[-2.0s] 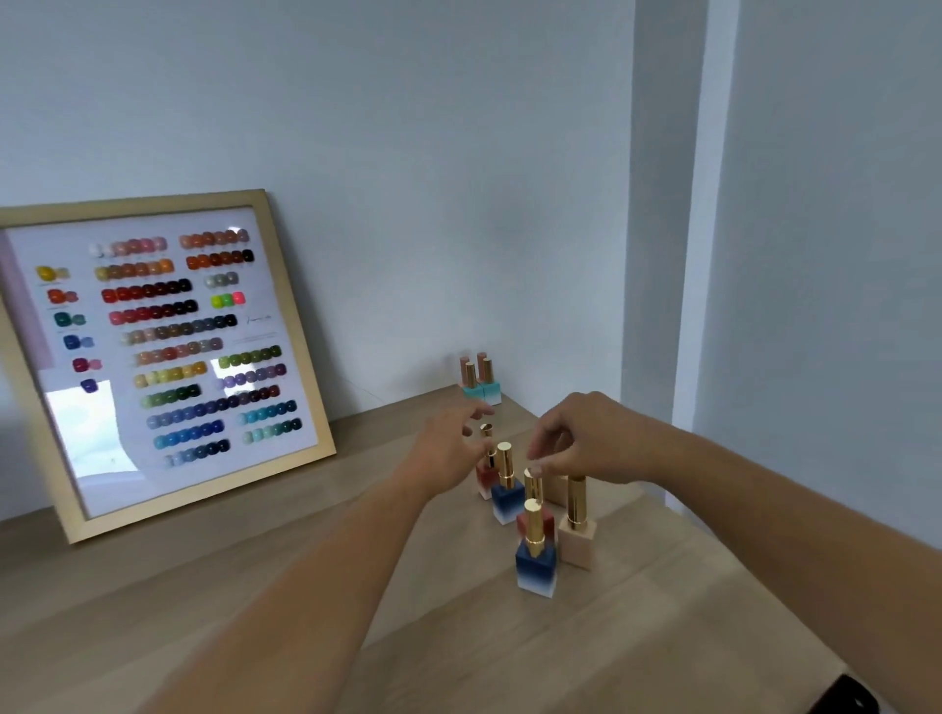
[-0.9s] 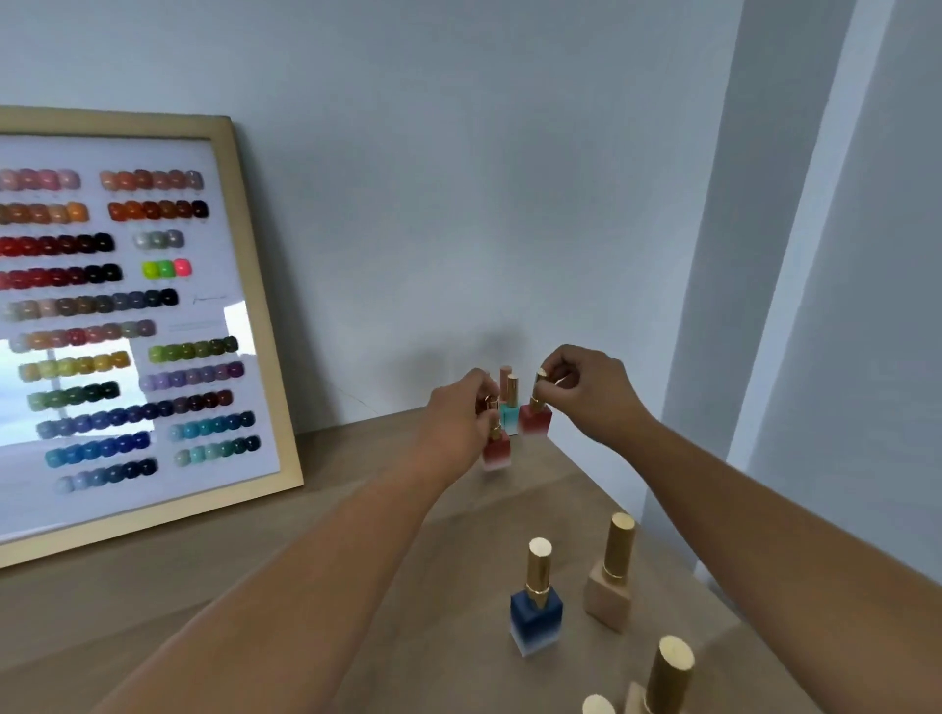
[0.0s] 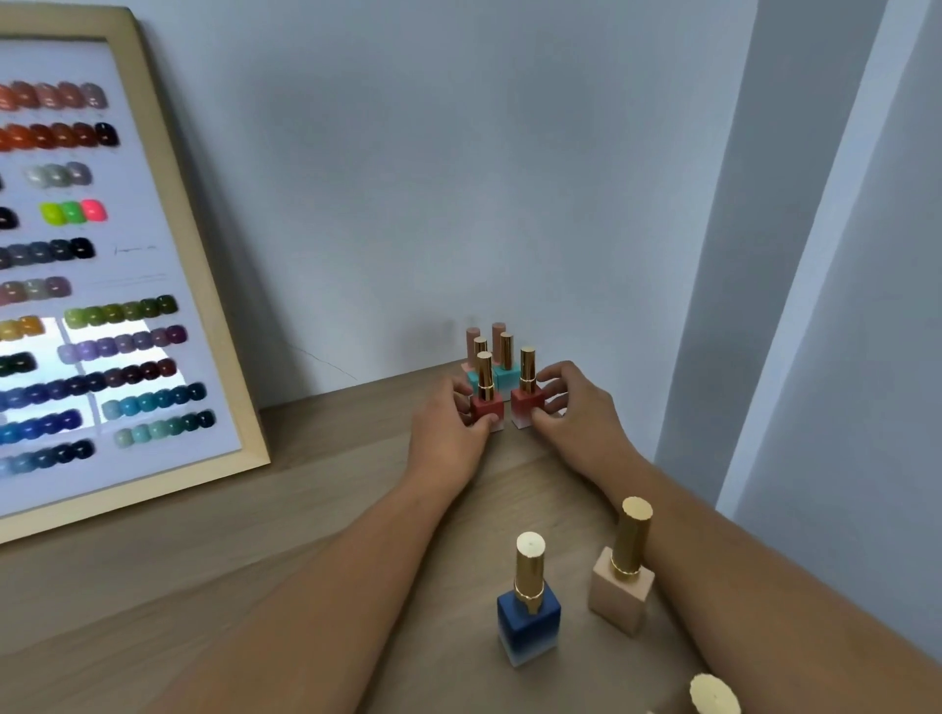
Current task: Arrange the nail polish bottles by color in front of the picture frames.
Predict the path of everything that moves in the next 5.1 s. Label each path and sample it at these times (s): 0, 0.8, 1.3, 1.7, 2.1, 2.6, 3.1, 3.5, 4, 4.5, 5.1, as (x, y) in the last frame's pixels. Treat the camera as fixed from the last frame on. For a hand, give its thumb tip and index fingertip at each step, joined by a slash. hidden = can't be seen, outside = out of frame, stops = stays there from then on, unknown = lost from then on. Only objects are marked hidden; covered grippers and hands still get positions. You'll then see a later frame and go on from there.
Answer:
red nail polish bottle: (487, 397) (486, 380) (485, 378) (485, 369) (485, 369) (485, 369) (485, 369) (485, 369) (485, 369) (485, 369) hidden
red nail polish bottle: (527, 393) (513, 376) (510, 374) (511, 370) (511, 370) (511, 370) (511, 370) (511, 370) (511, 370) (511, 370) hidden
beige nail polish bottle: (624, 574) (624, 574) (624, 574) (624, 574) (624, 574) (614, 567) (552, 482) (499, 428) (502, 401) (494, 392) (491, 384)
beige nail polish bottle: (709, 698) (709, 698) (709, 698) (709, 698) (709, 698) outside (644, 532) (564, 422) (529, 393) (527, 389) (519, 381)
left hand: (499, 415)/(481, 393) (491, 398)/(474, 379) (490, 393)/(469, 375) (486, 409)/(469, 390) (529, 507)/(526, 486) (654, 543)/(651, 494) (551, 435)/(557, 414) (504, 382)/(502, 364) (515, 390)/(498, 367) (508, 413)/(488, 392) (497, 408)/(481, 388)
right hand: (520, 407)/(534, 377) (519, 392)/(522, 371) (520, 387)/(522, 367) (565, 406)/(571, 392) (735, 523)/(733, 529) outside (649, 560)/(639, 527) (566, 429)/(567, 410) (535, 398)/(533, 382) (540, 400)/(536, 372) (532, 393)/(530, 369)

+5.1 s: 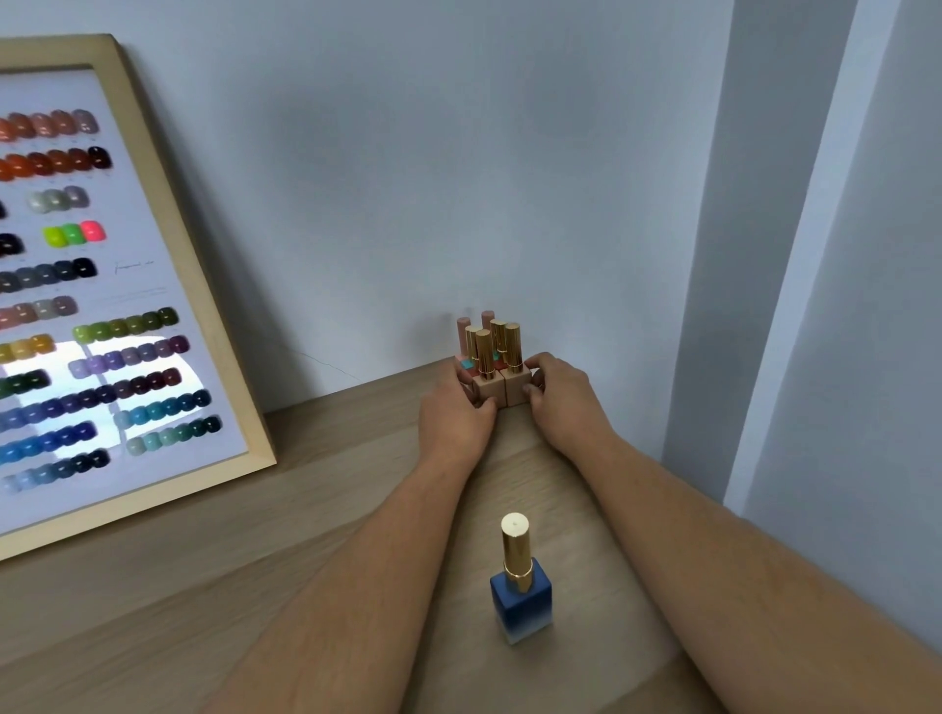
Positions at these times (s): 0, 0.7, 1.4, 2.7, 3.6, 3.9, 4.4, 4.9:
beige nail polish bottle: (515, 371) (510, 366) (506, 354) stops
blue nail polish bottle: (521, 587) (521, 587) (521, 587) (471, 474) (490, 387) (489, 382) stops
blue nail polish bottle: outside outside outside (555, 470) (520, 381) (518, 378) stops
left hand: (494, 399)/(477, 380) (486, 395)/(471, 375) (467, 540)/(454, 515) (487, 490)/(475, 472) (500, 401)/(482, 379) (498, 395)/(469, 373) stops
right hand: (528, 382)/(525, 359) (521, 379)/(521, 355) (593, 526)/(583, 507) (558, 484)/(554, 465) (523, 385)/(525, 372) (527, 388)/(528, 360) stops

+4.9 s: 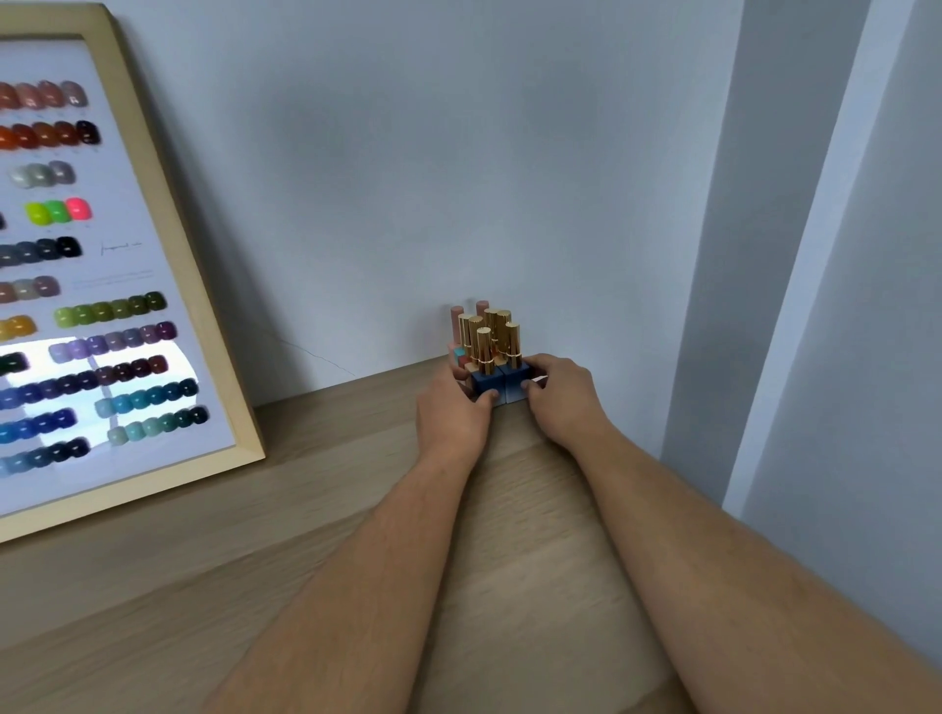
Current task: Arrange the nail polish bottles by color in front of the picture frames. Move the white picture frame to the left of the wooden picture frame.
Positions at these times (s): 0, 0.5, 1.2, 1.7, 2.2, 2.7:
left hand: (494, 386)/(471, 370) (469, 428)/(446, 407) outside unknown
right hand: (527, 380)/(524, 352) (514, 415)/(511, 387) outside outside outside outside

